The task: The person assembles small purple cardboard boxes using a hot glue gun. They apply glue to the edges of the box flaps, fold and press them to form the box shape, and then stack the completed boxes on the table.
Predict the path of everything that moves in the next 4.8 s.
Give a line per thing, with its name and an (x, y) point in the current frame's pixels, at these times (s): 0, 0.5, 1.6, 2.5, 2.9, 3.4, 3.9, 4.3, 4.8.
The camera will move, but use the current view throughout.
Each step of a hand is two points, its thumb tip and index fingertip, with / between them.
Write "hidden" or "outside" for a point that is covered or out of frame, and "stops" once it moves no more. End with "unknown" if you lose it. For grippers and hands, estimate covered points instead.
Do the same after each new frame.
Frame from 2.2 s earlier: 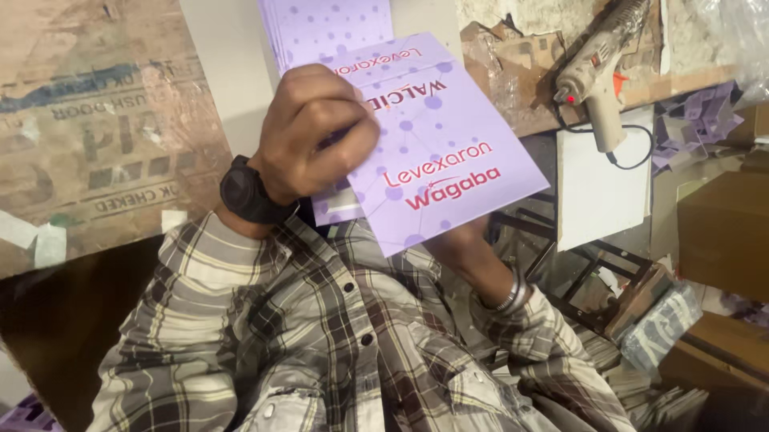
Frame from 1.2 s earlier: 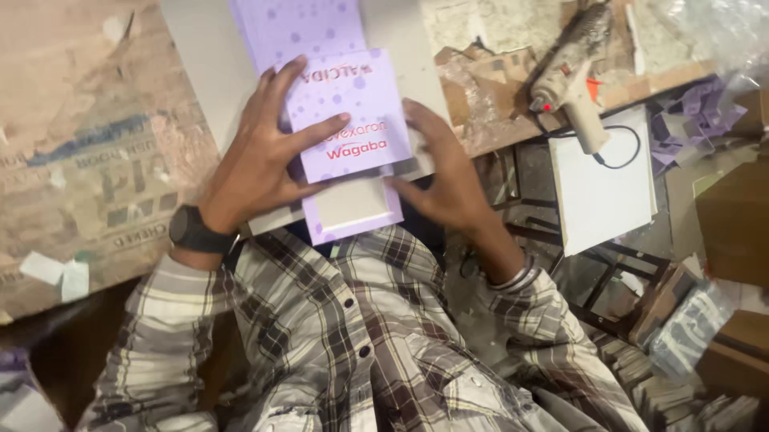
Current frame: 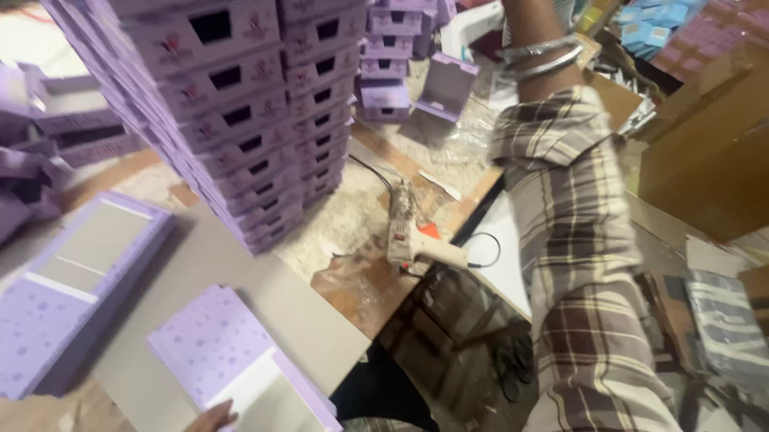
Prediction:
hot glue gun: (408, 234) (408, 234) (408, 234) (408, 234) (408, 234) (426, 217) (460, 222) (493, 254) (337, 395)
purple cardboard box tray: hidden outside outside (229, 418) (212, 377) (251, 384) (250, 386) (252, 389) (254, 382)
left hand: (246, 400)/(243, 369) (27, 419)/outside outside (227, 411)/(208, 365) (202, 414)/(161, 406) (239, 426)/(213, 401) stops
right hand: (492, 52)/(498, 46) (403, 291)/(396, 276) (353, 338)/(348, 308) (278, 400)/(232, 425) (400, 294)/(416, 230) (430, 244)/(439, 220) (465, 238)/(460, 235) (498, 276)/(494, 278) (347, 425)/(331, 397)

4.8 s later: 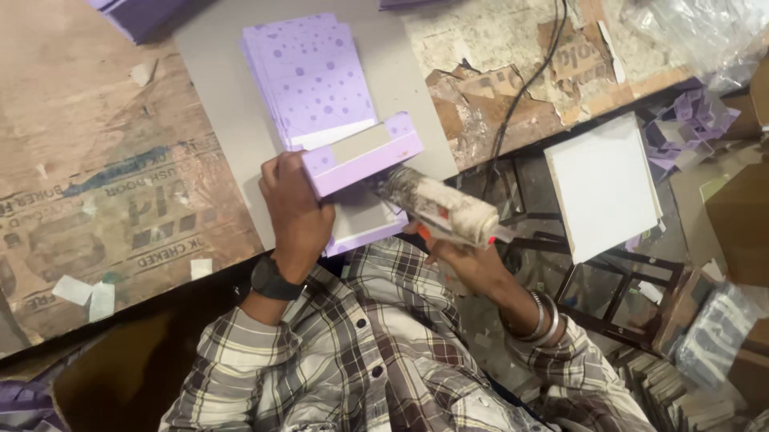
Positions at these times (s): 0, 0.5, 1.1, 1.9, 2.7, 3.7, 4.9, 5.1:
hot glue gun: (442, 210) (443, 194) (442, 195) (432, 203) (464, 221) (532, 234) (574, 100) (553, 83)
purple cardboard box tray: (361, 158) (365, 159) (367, 157) (367, 158) (372, 156) (369, 168) (362, 157) (340, 157)
left hand: (321, 197)/(312, 157) (322, 195)/(310, 155) (323, 196)/(310, 154) (325, 192)/(310, 153) (334, 195)/(318, 154) (347, 194)/(318, 167) (345, 190)/(320, 163) (315, 169)/(300, 150)
right hand: (433, 240)/(422, 209) (451, 232)/(428, 213) (441, 234)/(426, 221) (434, 239)/(421, 219) (468, 271)/(451, 232) (519, 278)/(507, 252) (555, 135)/(567, 121) (549, 120)/(561, 71)

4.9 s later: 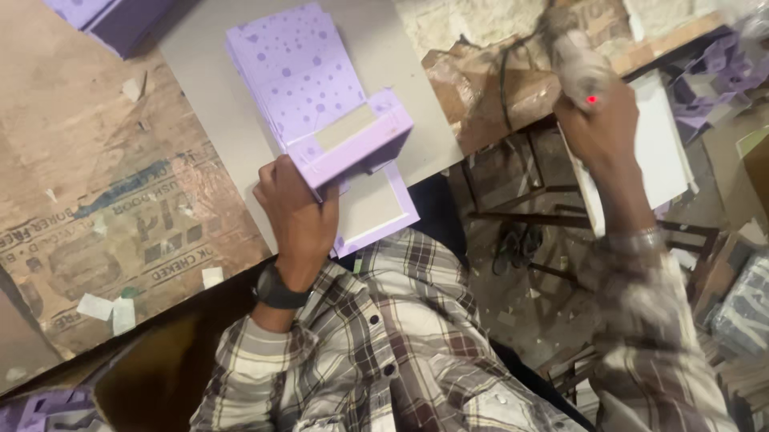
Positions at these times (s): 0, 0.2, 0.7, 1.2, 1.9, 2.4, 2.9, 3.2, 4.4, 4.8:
hot glue gun: (579, 62) (555, 46) (541, 47) stops
purple cardboard box tray: (351, 146) (328, 149) (332, 124) (329, 101) (328, 112) (323, 113) (329, 116) (337, 121) (324, 119) (315, 108)
left hand: (337, 183)/(309, 157) (303, 164)/(287, 145) (249, 149)/(245, 98) (301, 165)/(269, 126) (297, 168)/(263, 129) (297, 169)/(264, 131) (300, 171)/(264, 135) (302, 174)/(269, 145) (301, 175)/(276, 143) (297, 161)/(268, 134)
right hand: (561, 103)/(573, 86) (553, 87)/(564, 31) (354, 119)/(350, 78) (359, 132)/(349, 87) (358, 128)/(347, 91) (364, 131)/(347, 92) (377, 121)/(358, 96) (377, 128)/(357, 98) (359, 113)/(349, 82) (553, 71)/(576, 28)

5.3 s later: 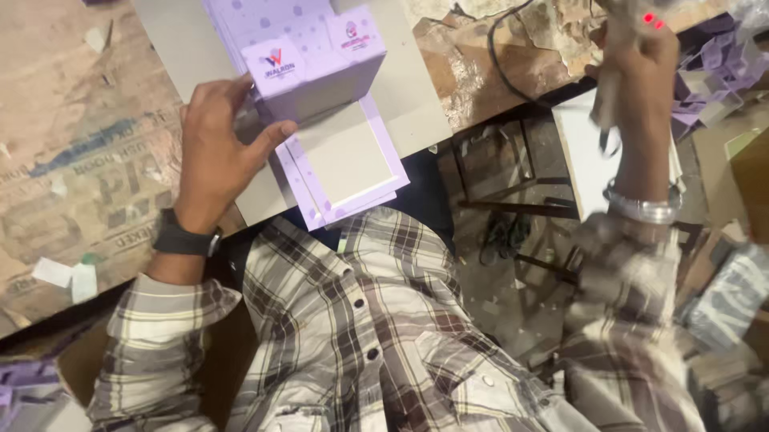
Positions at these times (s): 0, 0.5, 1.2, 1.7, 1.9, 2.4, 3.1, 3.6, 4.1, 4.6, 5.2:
hot glue gun: (631, 30) (388, 165) (472, 243) (457, 167) (440, 149) (444, 239) (538, 38) (541, 26) stops
purple cardboard box tray: (315, 70) (321, 72) (318, 81) (316, 76) (316, 75) (314, 79) (340, 117) (344, 159) (355, 159) (326, 141) (341, 159)
purple dotted box cover: (318, 90) (318, 90) (318, 90) (318, 90) (318, 90) (318, 90) (318, 90) (316, 89) (315, 103) (282, 63) (301, 84)
left hand: (298, 127)/(252, 71) (289, 129)/(253, 84) (281, 131)/(253, 96) (283, 135)/(253, 92) (281, 134)/(253, 90) (279, 134)/(256, 94) (295, 143)/(278, 107) (323, 225)/(304, 155) (308, 192)/(291, 144) (316, 165)/(287, 113) (296, 184)/(285, 132)
right hand: (612, 49)/(612, 12) (404, 212)/(382, 195) (481, 282)/(467, 269) (465, 213)/(453, 193) (449, 194)/(438, 185) (461, 282)/(451, 266) (535, 68)/(548, 23) (398, 165)/(395, 134) (410, 112)/(400, 95) (345, 167)/(335, 97) (362, 167)/(355, 118)

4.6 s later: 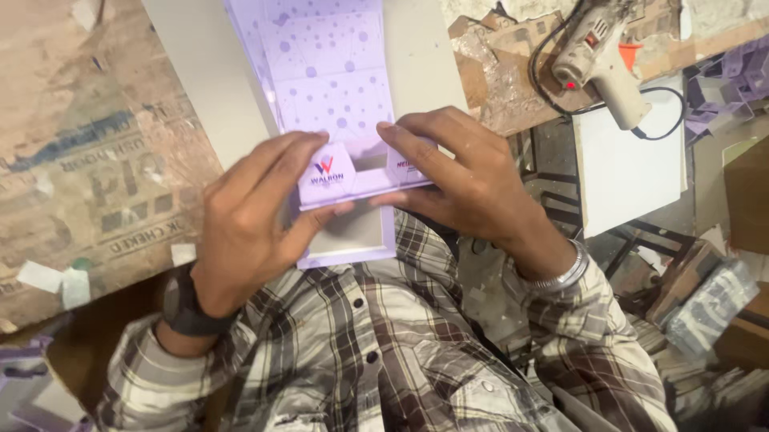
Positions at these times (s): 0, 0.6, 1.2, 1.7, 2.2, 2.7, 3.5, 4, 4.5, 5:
purple cardboard box tray: (364, 170) (368, 176) (393, 201) (362, 190) (319, 197) (332, 175) (375, 232) (374, 224) (404, 252) (388, 233)
purple dotted box cover: (333, 90) (339, 99) (357, 47) (367, 98) (265, 124) (332, 83) (419, 186) (415, 187) (446, 225) (416, 214)
left hand: (350, 196)/(324, 135) (315, 196)/(311, 141) (268, 203)/(236, 89) (301, 197)/(286, 114) (252, 189)/(260, 135) (269, 163)/(278, 104) (318, 206)/(337, 162) (318, 217)/(338, 168) (345, 237)/(370, 192) (313, 213)/(334, 174)
right hand: (379, 198)/(382, 125) (389, 185)/(389, 132) (451, 250)/(474, 207) (432, 212)/(416, 153) (399, 261)/(405, 165) (399, 214)/(400, 135) (438, 284)/(487, 133) (440, 238)/(462, 113) (423, 216)/(442, 122) (463, 319)/(482, 220)

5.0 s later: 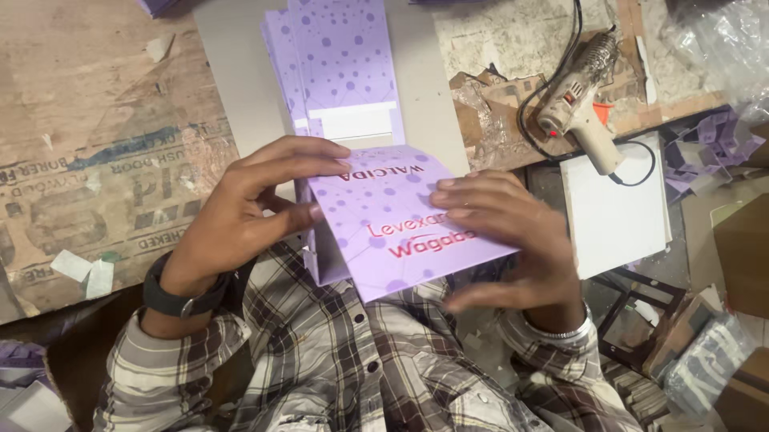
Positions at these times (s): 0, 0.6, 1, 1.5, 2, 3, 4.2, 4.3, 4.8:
purple cardboard box tray: (384, 228) (392, 202) (382, 180) (378, 161) (366, 145) hidden hidden hidden hidden
purple dotted box cover: (408, 210) (392, 199) (382, 180) (379, 153) (368, 141) hidden hidden hidden hidden
purple cardboard box tray: hidden hidden hidden hidden hidden hidden outside outside (167, 31)
left hand: (319, 214)/(339, 179) (345, 230)/(336, 148) (351, 205)/(344, 136) (360, 196)/(338, 134) (341, 182)/(332, 133) (284, 166)/(265, 117) outside outside (129, 114)/(152, 113)
right hand: (452, 308)/(463, 208) (400, 227)/(419, 169) (399, 212)/(401, 157) (409, 191)/(412, 129) (399, 185)/(400, 120) outside unknown

